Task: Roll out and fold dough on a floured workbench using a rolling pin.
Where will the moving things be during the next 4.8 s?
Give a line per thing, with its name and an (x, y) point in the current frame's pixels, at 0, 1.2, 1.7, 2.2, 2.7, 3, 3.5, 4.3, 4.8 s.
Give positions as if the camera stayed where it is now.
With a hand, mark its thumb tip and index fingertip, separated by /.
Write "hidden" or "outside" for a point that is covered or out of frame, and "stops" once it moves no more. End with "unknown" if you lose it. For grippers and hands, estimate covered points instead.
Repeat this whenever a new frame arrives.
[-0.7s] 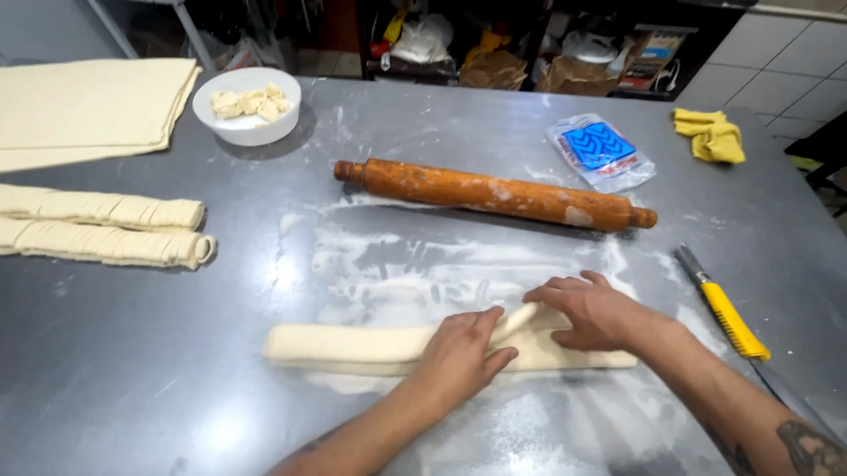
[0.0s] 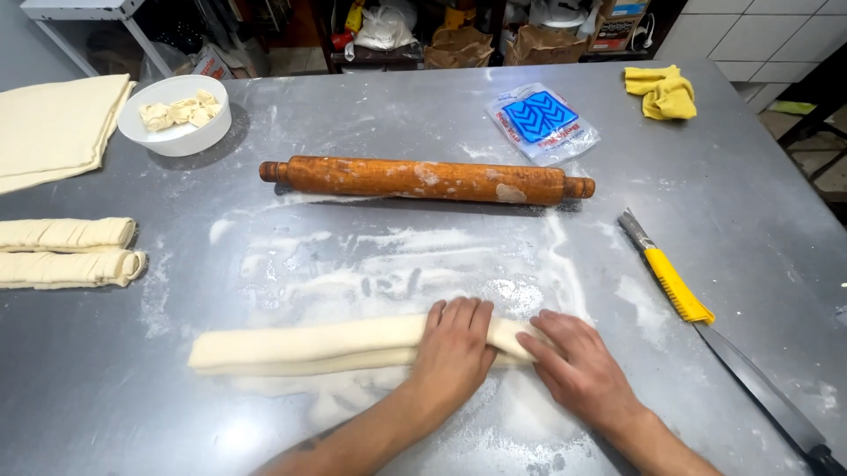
long smooth folded dough strip: (386, 344) (397, 339) (400, 344) (405, 342) (380, 345) (364, 359) (395, 346) stops
left hand: (491, 353)/(482, 314) (389, 355)/(370, 321) (349, 376)/(340, 328) (231, 379)/(237, 327) (182, 385)/(181, 344) (157, 359)/(174, 319) (317, 397)/(317, 335) (301, 395)/(301, 345) (478, 420)/(433, 372)
right hand: (533, 362)/(520, 333) (412, 345)/(406, 315) (369, 374)/(356, 325) (261, 384)/(251, 331) (208, 365)/(207, 328) (199, 409)/(177, 352) (333, 390)/(332, 328) (594, 373)/(616, 333) (465, 449)/(522, 393)

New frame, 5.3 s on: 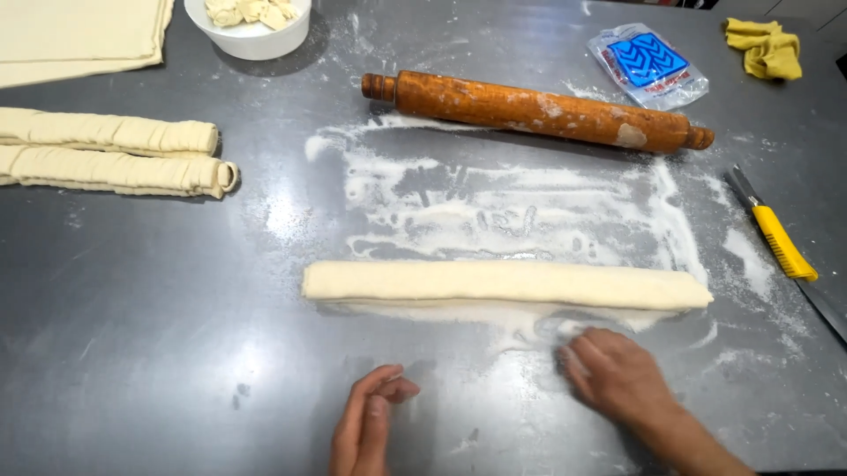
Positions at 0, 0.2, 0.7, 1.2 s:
left hand: (377, 395)/(398, 373) (267, 429)/(294, 408) (277, 320)/(291, 294) (705, 357)/(684, 291)
right hand: (564, 359)/(571, 349) (609, 329)/(625, 346) (535, 259)/(536, 253) (735, 257)/(722, 233)

